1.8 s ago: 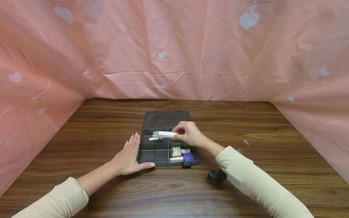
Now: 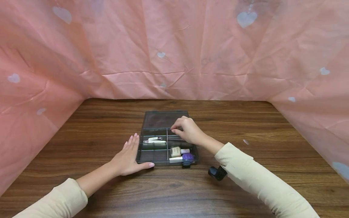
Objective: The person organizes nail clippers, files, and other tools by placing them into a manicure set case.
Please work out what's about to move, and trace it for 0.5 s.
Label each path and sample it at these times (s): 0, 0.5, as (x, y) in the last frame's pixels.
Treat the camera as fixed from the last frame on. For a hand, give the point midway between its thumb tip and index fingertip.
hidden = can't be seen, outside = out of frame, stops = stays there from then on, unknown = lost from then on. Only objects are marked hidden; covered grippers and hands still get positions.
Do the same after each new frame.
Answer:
right hand: (174, 130) (193, 137)

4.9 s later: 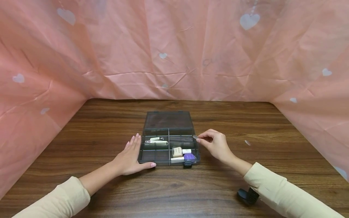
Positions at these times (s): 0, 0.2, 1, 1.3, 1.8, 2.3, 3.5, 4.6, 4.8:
clear artificial nail tip: (195, 137) (189, 138) (158, 145) (150, 152) (150, 156) stops
right hand: (201, 139) (194, 139) (163, 146) (155, 152) (153, 154) (164, 143) (222, 137) (252, 139) (252, 143)

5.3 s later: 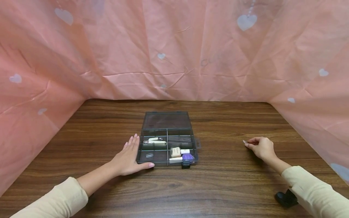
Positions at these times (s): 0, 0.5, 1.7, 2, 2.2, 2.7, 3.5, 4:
clear artificial nail tip: (245, 142) (243, 142) (231, 136) (224, 136) (217, 138) (199, 142) (164, 150) hidden
right hand: (250, 144) (250, 145) (237, 138) (229, 139) (223, 140) (205, 144) (171, 152) unknown

